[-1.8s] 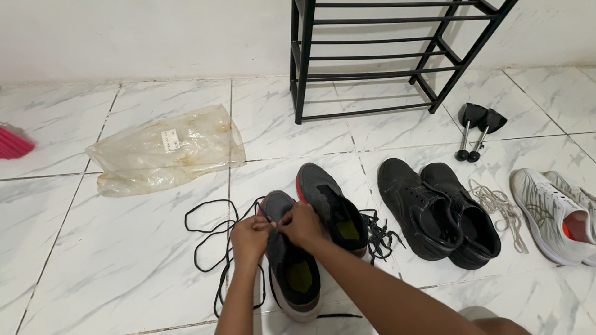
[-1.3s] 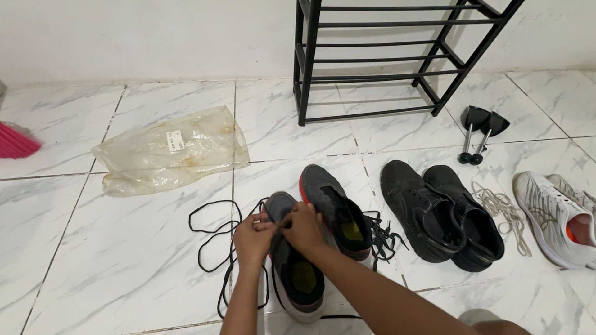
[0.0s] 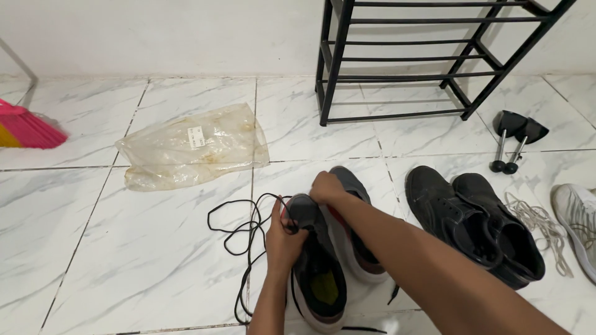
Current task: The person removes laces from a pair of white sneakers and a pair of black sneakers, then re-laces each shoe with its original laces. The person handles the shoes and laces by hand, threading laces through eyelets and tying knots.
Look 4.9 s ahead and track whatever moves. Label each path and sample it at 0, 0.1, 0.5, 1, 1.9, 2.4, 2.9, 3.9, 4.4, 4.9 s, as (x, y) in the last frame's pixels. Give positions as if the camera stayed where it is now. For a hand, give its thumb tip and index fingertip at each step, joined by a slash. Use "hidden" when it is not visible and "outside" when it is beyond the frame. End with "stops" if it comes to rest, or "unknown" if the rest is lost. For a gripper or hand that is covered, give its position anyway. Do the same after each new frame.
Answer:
black shoelace: (275, 196) (282, 194) (285, 195) (292, 190) (291, 191) (296, 192) (307, 195) (352, 198) (287, 142) (296, 232)
gray and black sneaker with red trim: (315, 263) (315, 263) (315, 263) (315, 262) (314, 264) (316, 265) (319, 262) (317, 272) (316, 284) (316, 284)
left hand: (305, 232)/(279, 198) (305, 232)/(278, 198) (305, 232)/(276, 201) (301, 233)/(289, 213) (306, 235)/(280, 207) (305, 236)/(285, 205) (307, 236)/(270, 199) (314, 237)/(284, 196) (292, 152)/(308, 166) (311, 143)/(324, 165)
right hand: (314, 190)/(316, 186) (304, 182)/(305, 174) (311, 192)/(312, 188) (327, 199)/(319, 198) (339, 204)/(342, 203) (330, 198)/(337, 204) (306, 189)/(307, 195) (430, 58)/(393, 65) (352, 205)/(355, 202) outside/(342, 330)

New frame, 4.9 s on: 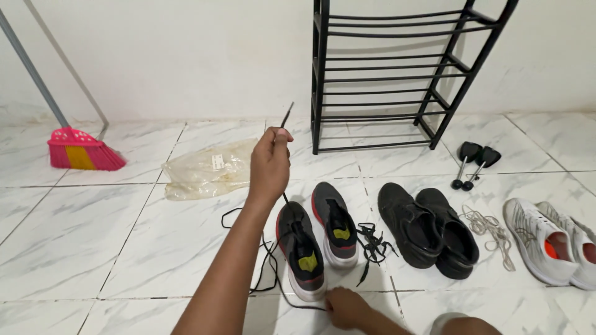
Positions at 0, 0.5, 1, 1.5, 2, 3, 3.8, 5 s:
black shoelace: (288, 203) (292, 192) (309, 185) (303, 179) (301, 162) (317, 181) (301, 220) (297, 230)
left hand: (284, 131)/(293, 144) (281, 112)/(285, 111) (283, 110)/(288, 113) (307, 122)/(304, 126) (289, 93)/(292, 103) (325, 137)/(339, 129) (296, 226)/(290, 230) (301, 229)/(294, 231)
right hand: (328, 309)/(329, 301) (334, 132)/(323, 130) (316, 98)/(308, 112) (319, 119)/(314, 116) (315, 229)/(318, 225) (307, 220)/(305, 216) (303, 223)/(303, 214) (304, 228)/(304, 219)

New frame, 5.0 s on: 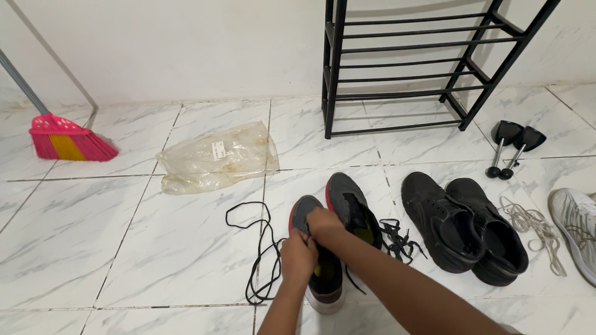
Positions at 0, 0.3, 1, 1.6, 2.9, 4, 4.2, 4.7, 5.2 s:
black shoelace: (306, 236) (307, 236) (316, 239) (301, 209) (383, 183) (333, 164) (318, 157) (328, 168) (332, 190)
left hand: (312, 238)/(304, 239) (309, 238)/(302, 240) (313, 240)/(307, 244) (287, 139)/(276, 155) (310, 210)/(290, 213) (316, 90)/(316, 98) (317, 26)/(316, 40) outside outside
right hand: (314, 232)/(314, 221) (315, 229)/(315, 229) (319, 237)/(319, 236) (354, 164)/(347, 172) outside (380, 4)/(355, 11) outside outside outside

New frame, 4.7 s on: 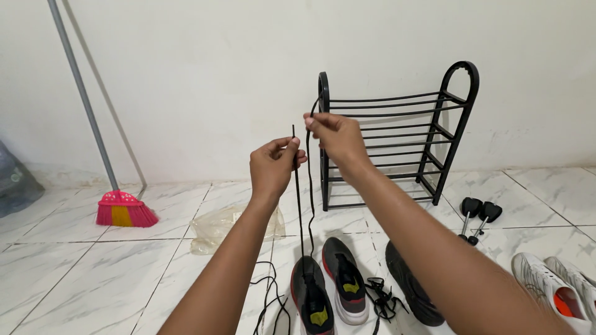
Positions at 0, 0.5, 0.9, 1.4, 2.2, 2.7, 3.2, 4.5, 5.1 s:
black shoelace: (301, 219) (301, 228) (300, 231) (358, 246) (315, 273) (313, 271) (307, 276) (299, 333) (303, 318)
left hand: (295, 140)/(298, 142) (297, 140)/(297, 141) (293, 144)/(294, 145) (254, 242)/(251, 235) (299, 267)/(298, 269) (305, 267)/(301, 263) (302, 275)/(290, 272) (230, 324)/(225, 319) (255, 266)/(254, 268)
right hand: (305, 119)/(303, 122) (306, 105)/(306, 113) (306, 113)/(306, 121) (325, 194)/(324, 201) (315, 288)/(325, 283) (314, 289)/(325, 283) (314, 282)/(322, 277) (327, 255)/(328, 268) (326, 236)/(322, 239)

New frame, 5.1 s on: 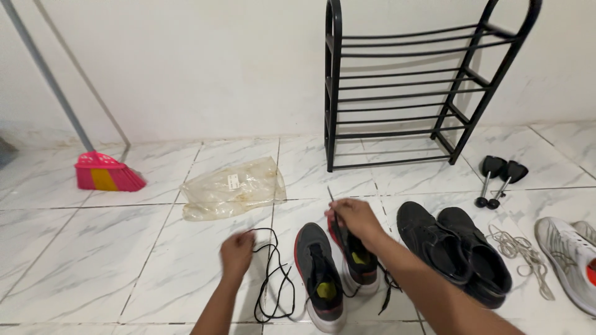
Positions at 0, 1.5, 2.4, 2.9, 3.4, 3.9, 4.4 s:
black shoelace: (308, 293) (314, 204) (293, 296) (307, 253) (310, 252) (312, 260) (314, 267)
left hand: (252, 235)/(251, 237) outside (211, 216)/(215, 213) (313, 260)/(303, 260) (314, 262)/(304, 263) (314, 268)/(302, 264) (307, 263)/(307, 268)
right hand: (335, 203)/(329, 207) (337, 40)/(323, 50) (308, 205)/(311, 203) (313, 245)/(313, 243) (312, 241)/(313, 238) (320, 263)/(321, 261) (322, 272)/(319, 266)

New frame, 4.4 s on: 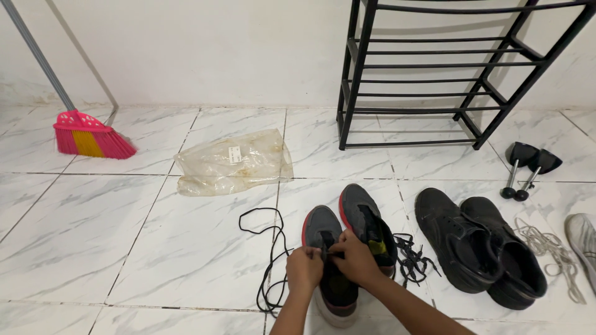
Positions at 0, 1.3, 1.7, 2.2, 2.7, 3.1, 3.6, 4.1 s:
black shoelace: (325, 252) (365, 194) (371, 194) (352, 204) (384, 290) (321, 239) (326, 235) (320, 224)
left hand: (319, 248)/(317, 252) outside outside outside (406, 187)/(410, 169) (319, 241)/(311, 240) (312, 232)/(309, 235) (301, 232)/(298, 234)
right hand: (334, 258)/(330, 251) outside outside outside (355, 120)/(341, 108) (332, 252)/(332, 246) (336, 250)/(342, 245) (348, 217)/(356, 226)

